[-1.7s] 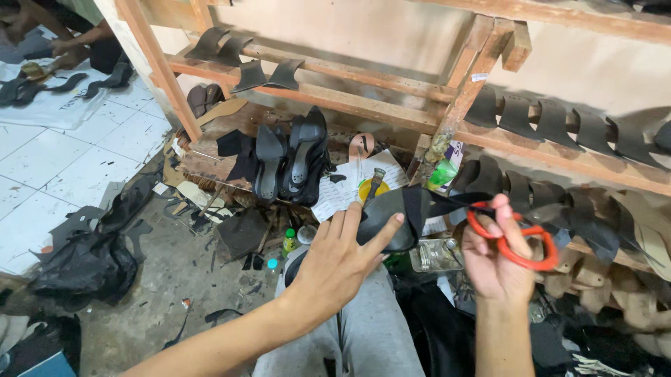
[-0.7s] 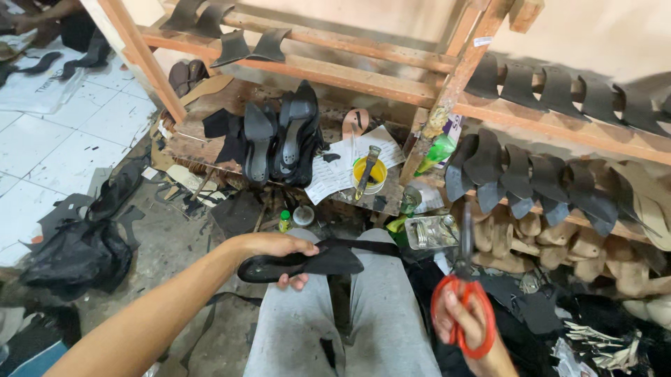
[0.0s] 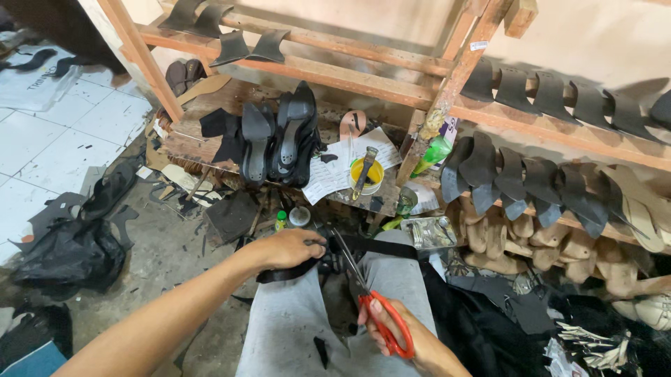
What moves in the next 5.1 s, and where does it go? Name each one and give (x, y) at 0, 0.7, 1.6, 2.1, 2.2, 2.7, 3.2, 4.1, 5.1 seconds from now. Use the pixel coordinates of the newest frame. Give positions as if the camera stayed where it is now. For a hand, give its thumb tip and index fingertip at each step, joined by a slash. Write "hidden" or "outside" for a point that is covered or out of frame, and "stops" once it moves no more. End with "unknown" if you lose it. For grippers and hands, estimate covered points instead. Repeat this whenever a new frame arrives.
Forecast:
red-handled scissors: (372, 301) (369, 295) (366, 281) (359, 279) (359, 279) (370, 281) hidden hidden hidden
black pointed shoe sole: (299, 262) (301, 259) (302, 256) (298, 256) (297, 256) (296, 256) (288, 226) (339, 257) (356, 245)
left hand: (321, 252)/(321, 241) (320, 241)/(320, 247) (317, 250)/(322, 233) (315, 248)/(322, 245) (315, 249)/(319, 249) (312, 246)/(324, 239) (278, 220)/(300, 203) (335, 243)/(342, 219) (342, 240)/(352, 224)
right hand: (376, 294)/(364, 321) (359, 306)/(369, 298) (353, 305)/(380, 265) (347, 302)/(372, 266) (348, 303)/(374, 275) (367, 294)/(373, 297) unknown

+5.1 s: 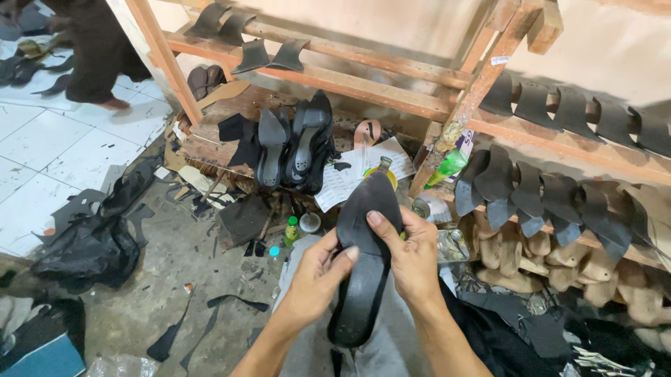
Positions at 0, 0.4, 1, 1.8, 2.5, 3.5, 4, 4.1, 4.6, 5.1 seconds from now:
black pointed shoe sole: (366, 257) (334, 231) (322, 211) (358, 266) (346, 235) (345, 224) (329, 224) (327, 224) (325, 216) (355, 221)
left hand: (352, 251)/(363, 234) (320, 221)/(331, 211) (306, 202)/(316, 202) (350, 273)/(349, 268) (341, 202)/(343, 212) (340, 208)/(332, 186) (336, 222)/(310, 183) (334, 218)/(309, 182) (339, 222)/(325, 177) (348, 237)/(351, 194)
right hand: (368, 214)/(364, 212) (368, 221)/(356, 215) (351, 242)/(353, 245) (387, 222)/(391, 228) (356, 201)/(356, 214) (362, 217)/(363, 217) (352, 222)/(352, 221) (353, 221)/(352, 222) (355, 226)/(353, 231) (364, 250)/(339, 218)

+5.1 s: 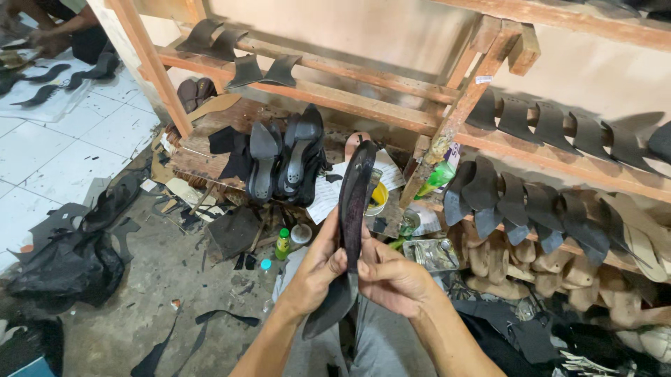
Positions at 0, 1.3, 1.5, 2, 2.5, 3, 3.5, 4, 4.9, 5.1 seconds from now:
black pointed shoe sole: (350, 236) (355, 207) (360, 207) (381, 236) (350, 231) (354, 248) (357, 241) (359, 237) (359, 258) (347, 250)
left hand: (345, 252)/(346, 209) (355, 235)/(353, 239) (355, 237)/(354, 234) (366, 235)/(349, 210) (343, 226)/(321, 185) (351, 244)/(333, 205) (335, 236)/(365, 209) (353, 226)/(379, 221) (346, 217)/(368, 222) (330, 213)/(353, 210)
right hand: (360, 264)/(335, 232) (358, 238)/(372, 202) (366, 237)/(368, 206) (395, 239)/(360, 240) (384, 234)/(375, 231) (386, 249)/(374, 253) (382, 264)/(366, 240) (370, 270)/(366, 251) (380, 212)/(369, 202) (364, 235)/(364, 207)

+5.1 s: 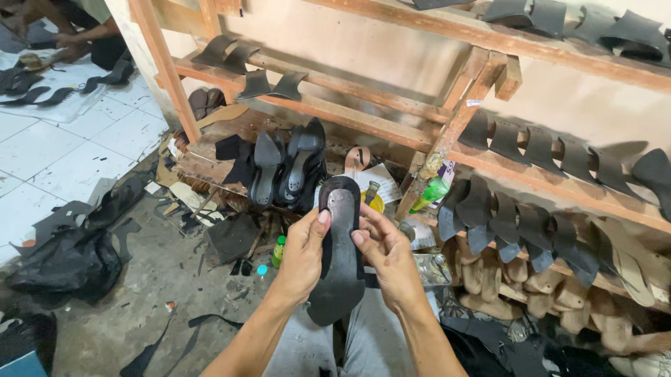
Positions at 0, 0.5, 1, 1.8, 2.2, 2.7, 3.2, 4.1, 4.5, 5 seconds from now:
black pointed shoe sole: (339, 251) (341, 251) (330, 218) (305, 201) (345, 294) (341, 266) (337, 232) (327, 209) (350, 239) (346, 228)
left hand: (325, 215)/(346, 215) (277, 223)/(315, 228) (323, 212)/(338, 208) (316, 236)/(323, 215) (350, 295)/(355, 283) (342, 257)/(347, 240) (338, 254)/(333, 232) (325, 215)/(326, 191) (344, 256)/(348, 228) (321, 229)/(316, 201)
right hand: (356, 238)/(357, 213) (373, 246)/(365, 247) (376, 202)/(370, 202) (363, 238)/(350, 245) (374, 244)/(374, 244) (355, 234)/(345, 225) (367, 244)/(357, 249) (353, 237)/(346, 231) (374, 220)/(371, 218) (389, 235)/(378, 234)

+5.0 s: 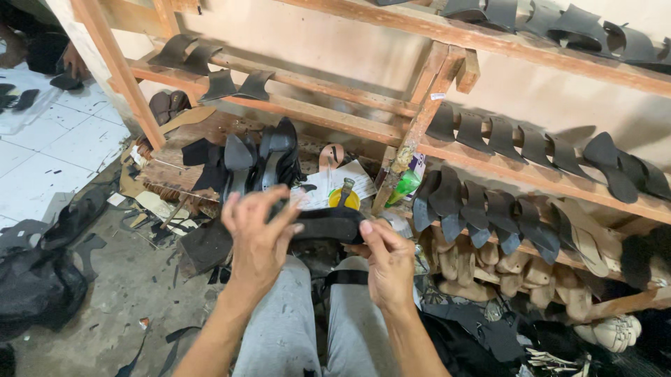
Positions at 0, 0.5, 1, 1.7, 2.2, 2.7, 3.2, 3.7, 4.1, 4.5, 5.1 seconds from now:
black pointed shoe sole: (320, 226) (298, 222) (311, 247) (293, 229) (284, 205) (288, 185) (230, 188) (238, 162) stops
long black fabric strip: (347, 278) (347, 278) (347, 278) (347, 278) (347, 278) (347, 278) (347, 278) (341, 263) (341, 286) (317, 270) (385, 202)
left hand: (297, 229)/(289, 201) (277, 211)/(279, 188) (290, 230)/(294, 208) (272, 201)/(311, 204) (268, 194)/(307, 198) (299, 214)/(321, 214) (229, 198)/(225, 193) (338, 261)/(346, 243) (328, 292)/(328, 289) (338, 269)/(339, 259) (231, 99)/(230, 65)
right hand: (365, 229)/(354, 229) (334, 268)/(330, 261) (319, 234)/(321, 226) (306, 283)/(300, 284) (323, 258)/(306, 267) (327, 245)/(312, 246) (361, 280)/(356, 273) (351, 285)/(355, 276) (382, 286)/(382, 275) (347, 298)/(370, 228) (365, 218)/(363, 210)

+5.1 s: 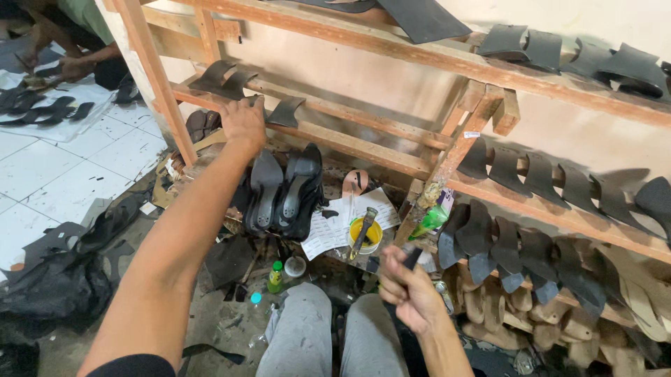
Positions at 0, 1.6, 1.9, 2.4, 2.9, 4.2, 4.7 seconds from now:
long black fabric strip: (411, 260) (330, 209) (355, 231) (417, 288) outside (326, 338) (323, 328)
black pointed shoe sole: (250, 105) (324, 125) (342, 156) (361, 223) (312, 283) (307, 300) (304, 297)
black pointed shoe sole: (285, 111) (266, 114) (267, 112) (259, 121) stops
left hand: (259, 128)/(261, 95) (269, 121)/(268, 119) (270, 142)/(267, 125) (348, 260)/(340, 217) (291, 273)/(280, 240) (308, 286)/(295, 252) (306, 289)/(287, 252)
right hand: (387, 262)/(385, 252) (323, 158)/(317, 160) (351, 193)/(346, 195) (374, 280)/(373, 284) outside/(658, 214) (340, 331)/(340, 315) (337, 330)/(337, 313)

